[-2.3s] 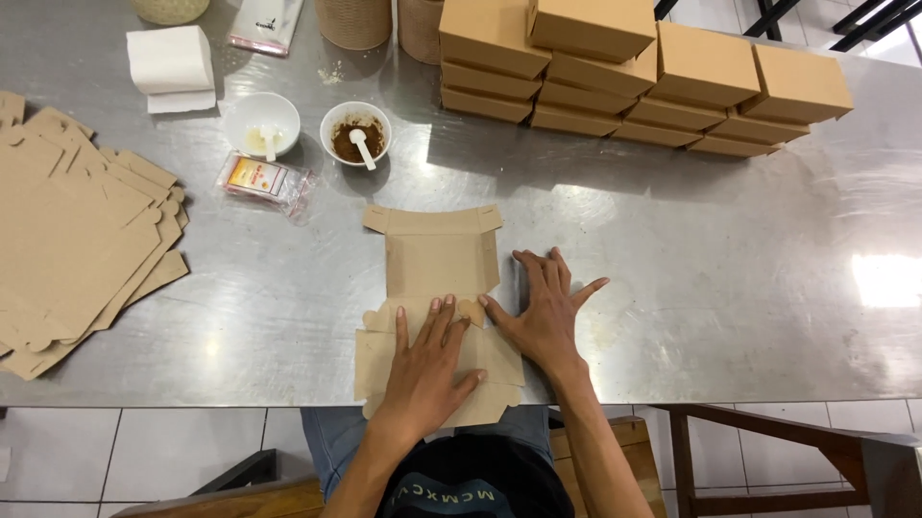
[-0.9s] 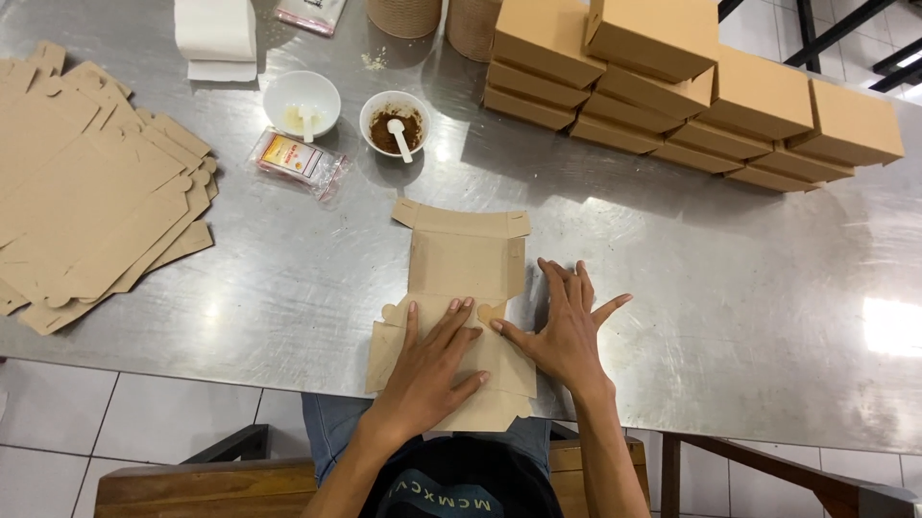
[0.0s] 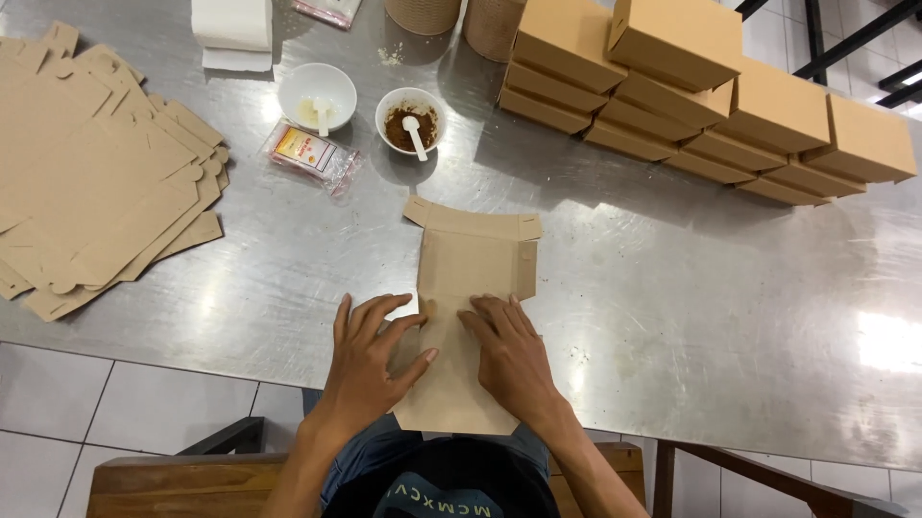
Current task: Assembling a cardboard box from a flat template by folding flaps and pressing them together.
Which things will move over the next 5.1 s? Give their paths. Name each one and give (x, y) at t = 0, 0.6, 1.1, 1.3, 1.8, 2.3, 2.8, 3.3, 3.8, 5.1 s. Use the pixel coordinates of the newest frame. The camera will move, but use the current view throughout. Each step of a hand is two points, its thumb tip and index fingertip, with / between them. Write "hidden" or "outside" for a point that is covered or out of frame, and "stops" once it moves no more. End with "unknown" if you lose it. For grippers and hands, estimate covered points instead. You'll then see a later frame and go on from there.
flat cardboard box template: (464, 317) (462, 314) (462, 311) (465, 311) (464, 311) (463, 314) (463, 311) (463, 310) (463, 310) (485, 318)
left hand: (432, 352)/(425, 322) (411, 297)/(400, 272) (420, 315)/(403, 264) (426, 320)/(405, 264) (422, 314)/(403, 255) (418, 318)/(403, 257) (418, 311)/(402, 247) (420, 317)/(401, 248) (417, 313)/(401, 243) (409, 338)/(398, 323)
right hand: (492, 333)/(464, 314) (476, 353)/(435, 307) (477, 349)/(434, 310) (476, 351)/(433, 307) (474, 349)/(435, 307) (474, 344)/(438, 312) (471, 343)/(433, 314) (472, 341)/(434, 313) (482, 337)/(455, 307) (568, 341)/(568, 327)

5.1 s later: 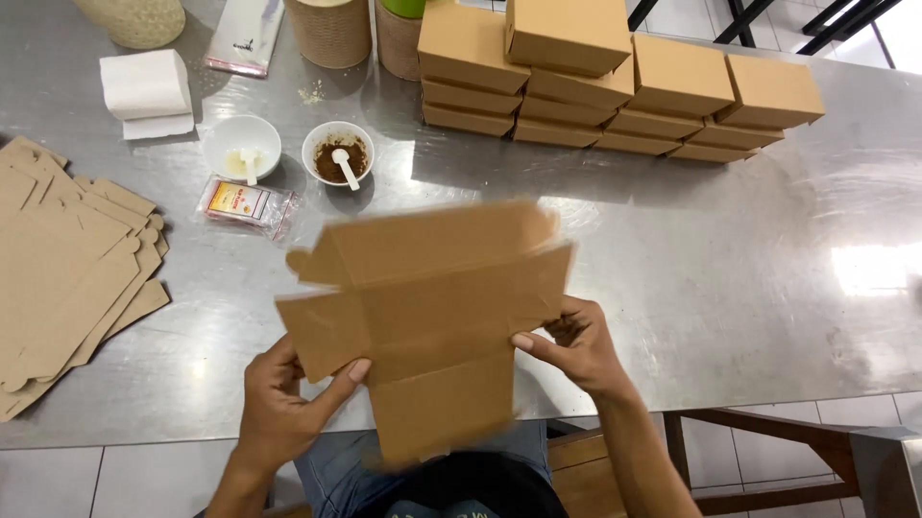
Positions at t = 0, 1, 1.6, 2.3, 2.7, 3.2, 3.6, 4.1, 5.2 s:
left hand: (362, 368)/(349, 355) (414, 368)/(410, 320) (475, 383)/(457, 325) (476, 382)/(456, 328) stops
right hand: (515, 339)/(514, 326) (467, 330)/(475, 313) (471, 325)/(476, 268) (462, 304)/(471, 256) (470, 323)/(476, 261) (474, 330)/(477, 257) (465, 318)/(474, 257) (462, 305)/(475, 259) (466, 330)/(474, 262)

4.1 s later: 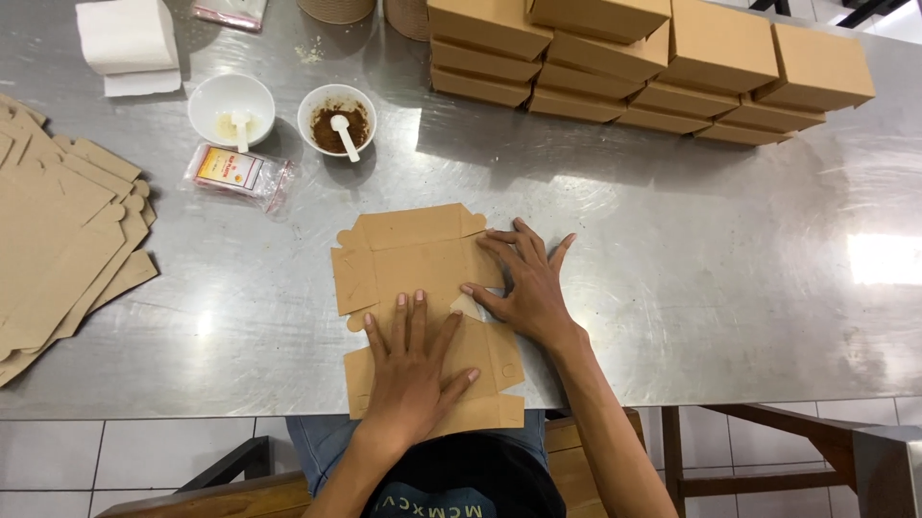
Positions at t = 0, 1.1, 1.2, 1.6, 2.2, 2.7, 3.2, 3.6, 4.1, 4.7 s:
left hand: (477, 370)/(457, 313) (472, 372)/(453, 317) (473, 371)/(455, 317) (473, 371)/(454, 318) (473, 371)/(454, 319) (473, 371)/(454, 318) (408, 358)/(378, 336) (377, 355)/(348, 326) (381, 355)/(352, 325) (405, 353)/(395, 329)
right hand: (464, 290)/(480, 242) (467, 316)/(478, 245) (466, 312)/(477, 246) (462, 289)/(475, 243) (472, 319)/(478, 252) (469, 318)/(477, 253) (464, 290)/(477, 255) (464, 287)/(472, 257) (435, 314)/(393, 292) (416, 321)/(398, 317)

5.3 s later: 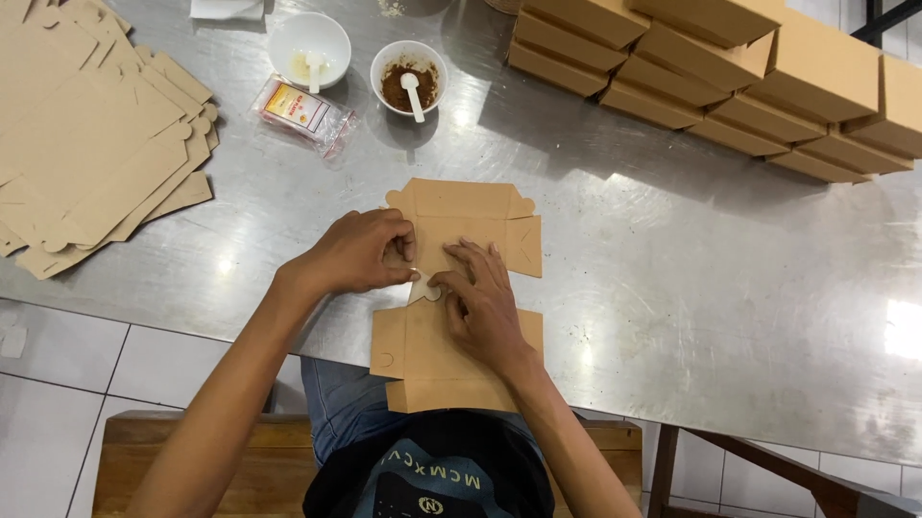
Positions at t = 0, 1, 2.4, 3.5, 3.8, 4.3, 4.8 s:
left hand: (415, 278)/(405, 262) (411, 289)/(407, 260) (407, 304)/(410, 258) (410, 289)/(413, 255) (406, 301)/(415, 255) (412, 285)/(415, 254) (426, 274)/(411, 254)
right hand: (451, 290)/(434, 285) (452, 289)/(432, 286) (453, 289)/(434, 286) (453, 288)/(434, 286) (453, 287)/(435, 286) (454, 287)/(435, 285) (511, 270)/(502, 259)

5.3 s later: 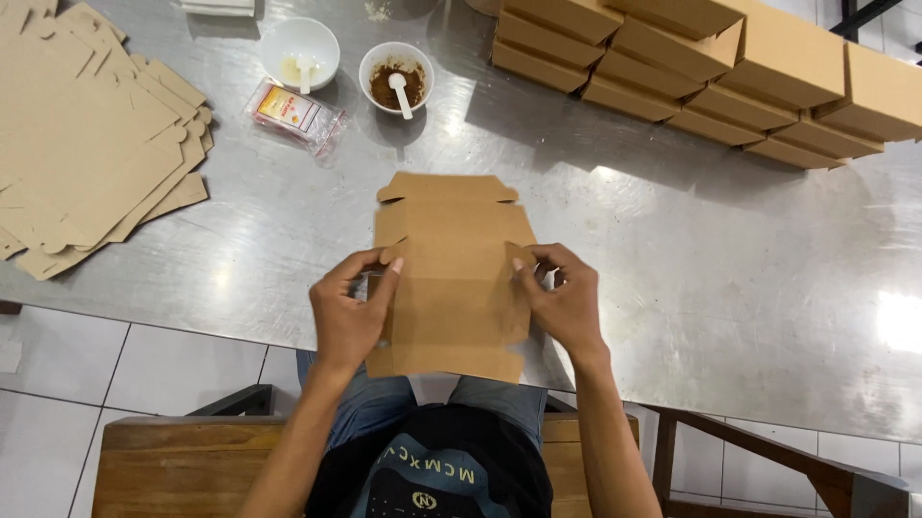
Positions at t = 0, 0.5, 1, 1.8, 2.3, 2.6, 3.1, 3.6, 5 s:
flat cardboard box template: (452, 276) (542, 315) (464, 287) (461, 283) (457, 279) stops
left hand: (401, 265)/(399, 258) (423, 333)/(423, 327) (412, 321)/(421, 315) (500, 353)/(494, 288) (515, 373)/(497, 293) (513, 380)/(500, 312) (510, 351)/(495, 315) stops
right hand: (514, 263)/(519, 255) (645, 295)/(592, 248) (546, 264)/(520, 244) (568, 298)/(559, 268) (543, 309)/(532, 275) (521, 316)/(515, 279) (519, 343)/(556, 251) (507, 316)/(550, 225) (519, 338)/(564, 253)

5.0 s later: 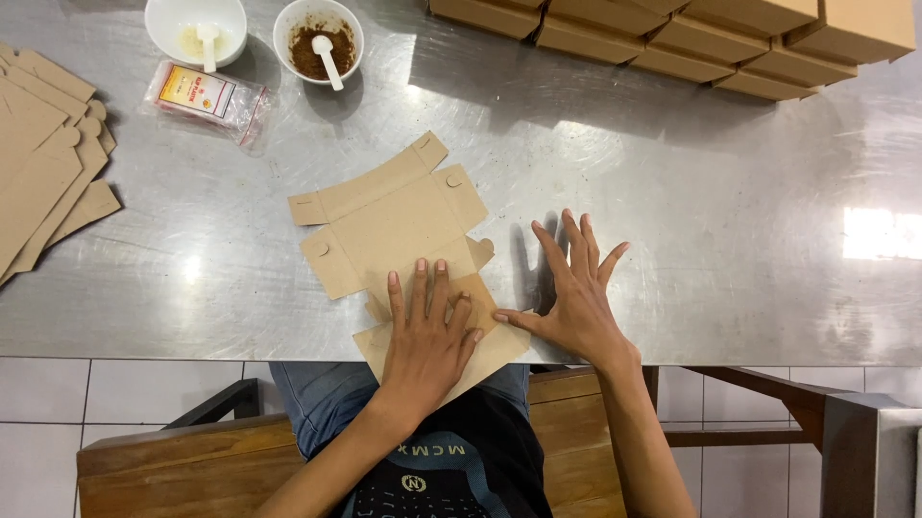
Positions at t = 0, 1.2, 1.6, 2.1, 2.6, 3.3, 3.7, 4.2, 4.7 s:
right hand: (492, 320)/(530, 225) (468, 273)/(503, 187) (480, 298)/(512, 211) (493, 312)/(525, 226) (479, 284)/(508, 200) (484, 292)/(513, 210) (489, 313)/(522, 227) (489, 313)/(522, 225) (476, 289)/(506, 201)

